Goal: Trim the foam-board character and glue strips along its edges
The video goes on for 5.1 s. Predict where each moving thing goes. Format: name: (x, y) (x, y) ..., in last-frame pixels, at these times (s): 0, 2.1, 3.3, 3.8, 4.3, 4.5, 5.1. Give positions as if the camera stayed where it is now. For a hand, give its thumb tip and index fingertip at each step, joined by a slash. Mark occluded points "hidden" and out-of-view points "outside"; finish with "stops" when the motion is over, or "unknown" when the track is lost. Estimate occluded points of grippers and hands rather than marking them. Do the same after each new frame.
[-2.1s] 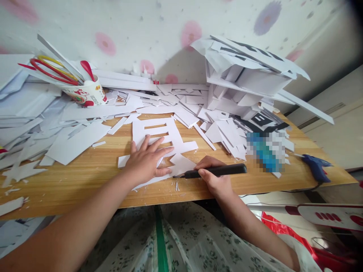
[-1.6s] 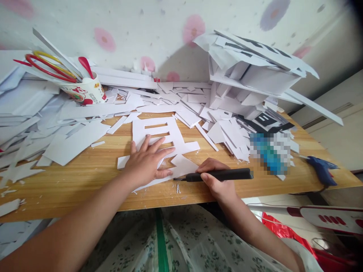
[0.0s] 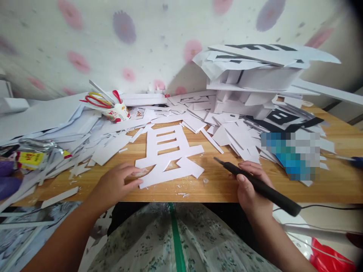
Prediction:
white foam-board character: (168, 155) (157, 112) (263, 38) (251, 37) (231, 50) (207, 58) (186, 57)
white foam-board character: (250, 53) (163, 121) (261, 48) (248, 45) (228, 65) (202, 70) (141, 84)
black pen-shaped cutting tool: (258, 186) (222, 166) stops
left hand: (142, 178)/(143, 173) (130, 160)/(120, 144) unknown
right hand: (239, 174)/(241, 171) (186, 144)/(182, 124) (232, 140)/(229, 133) (264, 58)/(274, 54) (264, 79)/(270, 66) (250, 109)/(261, 88) (227, 113)/(236, 94)

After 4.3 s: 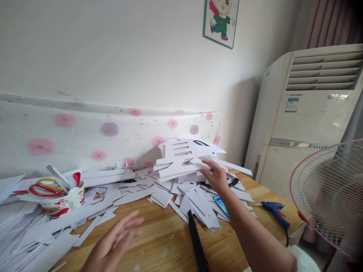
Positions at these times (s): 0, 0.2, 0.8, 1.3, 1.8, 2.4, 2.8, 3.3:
white foam-board character: (183, 157) (172, 166) (162, 164) (186, 144) (188, 150) stops
white foam-board character: (183, 164) (171, 173) (129, 176) (120, 182) (122, 184) (141, 197) (137, 239) (139, 263)
left hand: (135, 221)/(141, 207) (140, 192)/(151, 187) (118, 203)/(120, 194) (104, 208)/(105, 202) (105, 211)/(107, 205) (116, 216)/(122, 212) (112, 222)/(111, 219) (121, 238)/(124, 226)
right hand: (201, 169)/(201, 162) (198, 187)/(198, 177) (187, 191)/(189, 181) (198, 161)/(201, 156) (190, 164)/(192, 160) (159, 222)/(162, 200) outside/(158, 243) outside/(166, 271)

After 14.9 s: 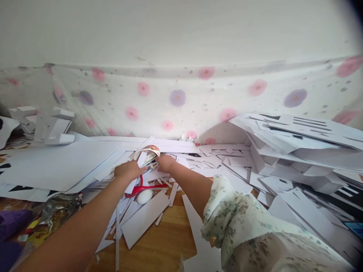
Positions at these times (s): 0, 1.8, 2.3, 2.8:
printed paper cup: (149, 156) (144, 162) (143, 161) (146, 160)
red and yellow scissors: (139, 172) hidden (136, 141) (136, 149)
bunch of thin white foam strips: (142, 160) hidden (137, 153) (137, 151)
right hand: (156, 169)/(157, 164) (148, 154)/(153, 157) (147, 167)/(151, 161) (148, 160)/(150, 154)

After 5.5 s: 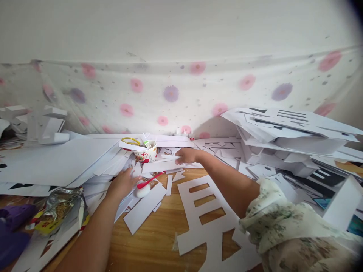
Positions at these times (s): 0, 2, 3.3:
small white foam pieces: (136, 171) (141, 159) (147, 135)
right hand: (176, 164)/(178, 163) (142, 178)/(143, 168) (139, 136)/(144, 131)

